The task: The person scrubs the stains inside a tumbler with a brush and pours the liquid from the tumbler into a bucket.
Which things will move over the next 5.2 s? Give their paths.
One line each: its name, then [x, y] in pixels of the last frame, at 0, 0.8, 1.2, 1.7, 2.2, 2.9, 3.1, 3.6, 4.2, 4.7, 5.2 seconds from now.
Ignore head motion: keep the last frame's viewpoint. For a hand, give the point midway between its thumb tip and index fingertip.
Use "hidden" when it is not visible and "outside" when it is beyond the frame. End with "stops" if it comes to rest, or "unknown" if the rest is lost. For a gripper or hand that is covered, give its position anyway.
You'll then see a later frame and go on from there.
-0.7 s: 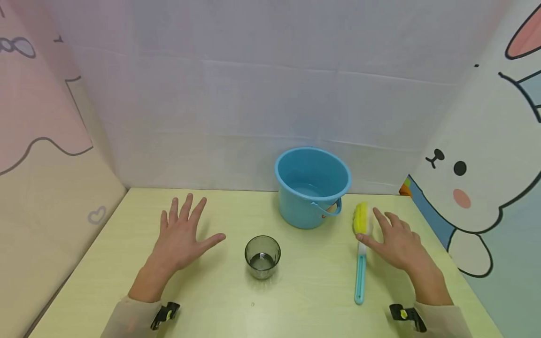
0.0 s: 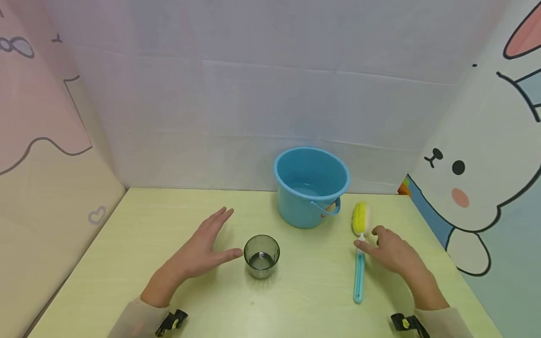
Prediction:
yellow sponge brush with light blue handle: [360, 252] [360, 252] [365, 251] [375, 236] [386, 211] [372, 191] [368, 189] [351, 191] [329, 202] [306, 216] [289, 222]
right hand: [365, 238] [358, 252] [361, 249] [369, 234] [377, 210] [368, 193] [363, 190] [346, 192] [323, 208] [303, 221] [287, 228]

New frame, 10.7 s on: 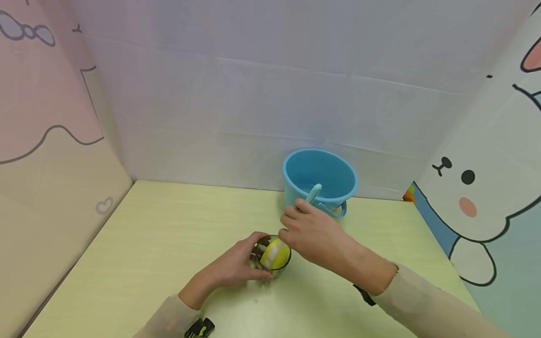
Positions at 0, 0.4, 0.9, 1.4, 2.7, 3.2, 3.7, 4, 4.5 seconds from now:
right hand: [292, 237] [287, 234] [292, 234] [294, 237] [303, 232] [300, 235] [294, 230] [295, 229] [300, 233]

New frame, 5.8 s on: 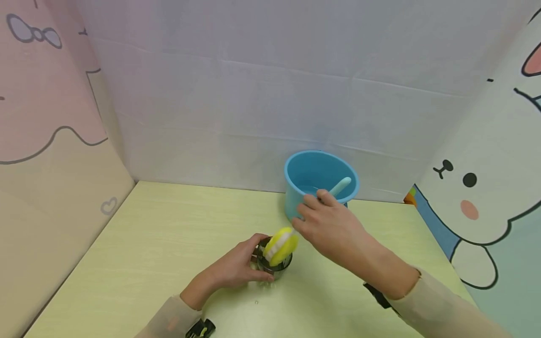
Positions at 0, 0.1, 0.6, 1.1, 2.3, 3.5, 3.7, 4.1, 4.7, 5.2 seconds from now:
yellow sponge brush with light blue handle: [307, 220] [308, 220] [308, 223] [303, 223] [314, 218] [304, 218] [307, 214] [314, 212] [322, 217] [314, 223]
right hand: [306, 227] [309, 228] [308, 234] [302, 231] [312, 227] [303, 226] [305, 220] [311, 221] [321, 226] [315, 231]

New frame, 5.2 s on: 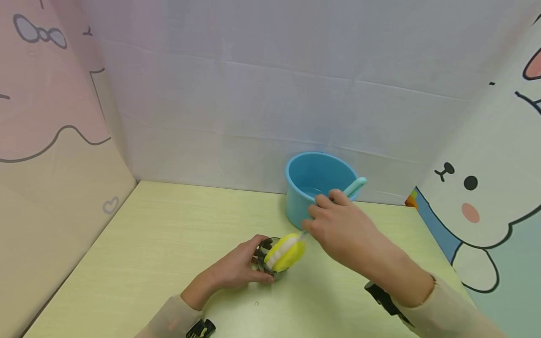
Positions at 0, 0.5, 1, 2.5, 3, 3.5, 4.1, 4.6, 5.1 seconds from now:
yellow sponge brush with light blue handle: [314, 223] [307, 217] [314, 213] [316, 223] [323, 219] [339, 215] [354, 221] [343, 234] [326, 238]
right hand: [315, 231] [305, 223] [309, 220] [313, 230] [320, 225] [333, 222] [346, 227] [336, 236] [322, 239]

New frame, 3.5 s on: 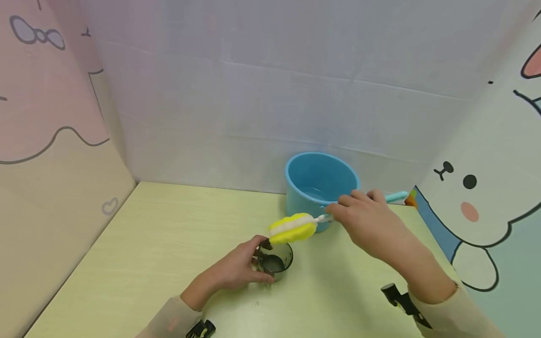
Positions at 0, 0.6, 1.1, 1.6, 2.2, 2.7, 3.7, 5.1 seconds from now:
yellow sponge brush with light blue handle: [338, 215] [353, 221] [343, 234] [326, 238] [312, 243] [306, 248] stops
right hand: [332, 221] [345, 227] [335, 236] [321, 239] [308, 243] [303, 249] [309, 241] [357, 183]

